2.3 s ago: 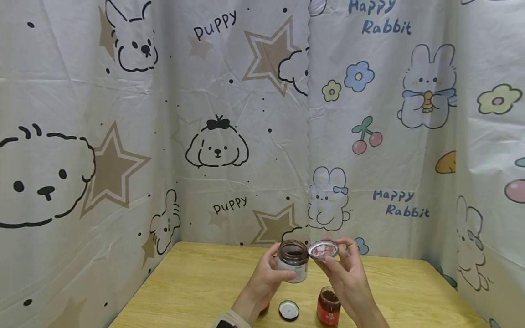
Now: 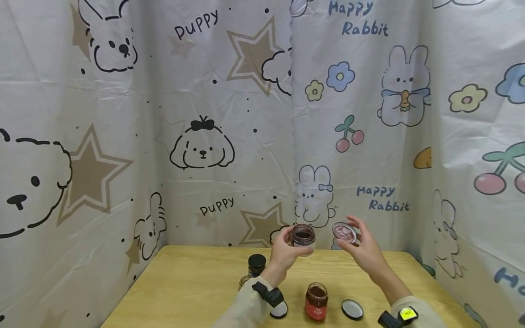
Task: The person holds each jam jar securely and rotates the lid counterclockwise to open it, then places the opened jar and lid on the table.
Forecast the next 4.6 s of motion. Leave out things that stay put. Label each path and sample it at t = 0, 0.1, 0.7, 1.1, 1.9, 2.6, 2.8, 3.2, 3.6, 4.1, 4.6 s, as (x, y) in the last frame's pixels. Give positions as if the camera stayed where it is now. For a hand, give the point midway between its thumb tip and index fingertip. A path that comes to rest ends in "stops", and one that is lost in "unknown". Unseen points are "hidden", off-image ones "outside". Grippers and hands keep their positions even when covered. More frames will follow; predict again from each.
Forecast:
white-label jam jar: (303, 240) (304, 241) (310, 253) (311, 265) (310, 271) stops
silver jam-stained lid: (345, 233) (344, 234) (345, 245) (342, 260) (338, 274) (339, 276) stops
left hand: (304, 235) (305, 237) (312, 250) (312, 261) (311, 268) (315, 269) (314, 270) (313, 270) stops
right hand: (339, 226) (339, 226) (339, 240) (336, 253) (334, 268) (334, 271) (335, 272) stops

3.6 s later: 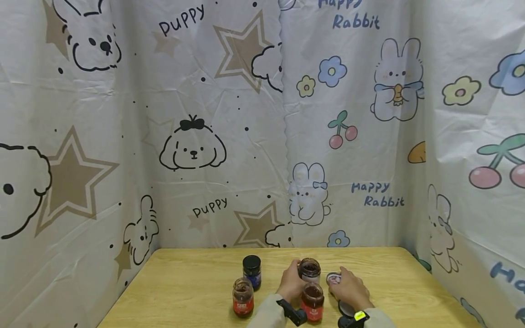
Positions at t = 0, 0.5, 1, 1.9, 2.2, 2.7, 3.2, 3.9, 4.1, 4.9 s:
left hand: (307, 270) (306, 271) (306, 268) (305, 259) (303, 254) (294, 244) (265, 241) (244, 259) (244, 263) unknown
right hand: (333, 274) (333, 275) (331, 275) (333, 265) (332, 256) (325, 245) (321, 240) (302, 245) (299, 248) (297, 252)

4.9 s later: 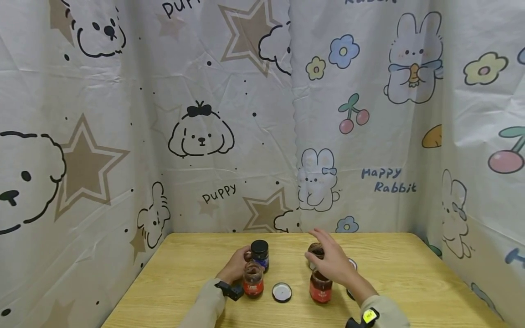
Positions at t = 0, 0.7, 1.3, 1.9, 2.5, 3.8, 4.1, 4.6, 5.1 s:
blue-label jam jar: (258, 255) (256, 254) (250, 238) (255, 232) (268, 240) (276, 256) stops
black jar lid: (258, 245) (256, 243) (251, 227) (261, 222) (278, 231) (292, 243) stops
right hand: (306, 239) (306, 239) (306, 237) (304, 230) (303, 227) (289, 232) stops

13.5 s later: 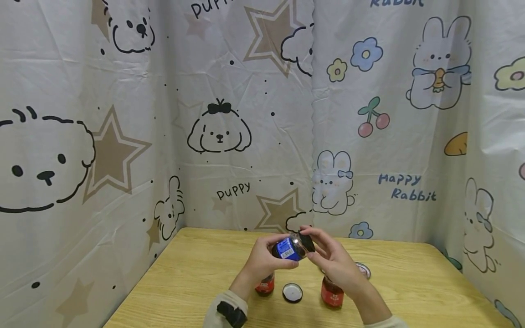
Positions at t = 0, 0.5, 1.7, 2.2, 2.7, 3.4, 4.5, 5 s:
right hand: (302, 241) (302, 241) (301, 242) (300, 241) (301, 244) (306, 242) (312, 226) (311, 232)

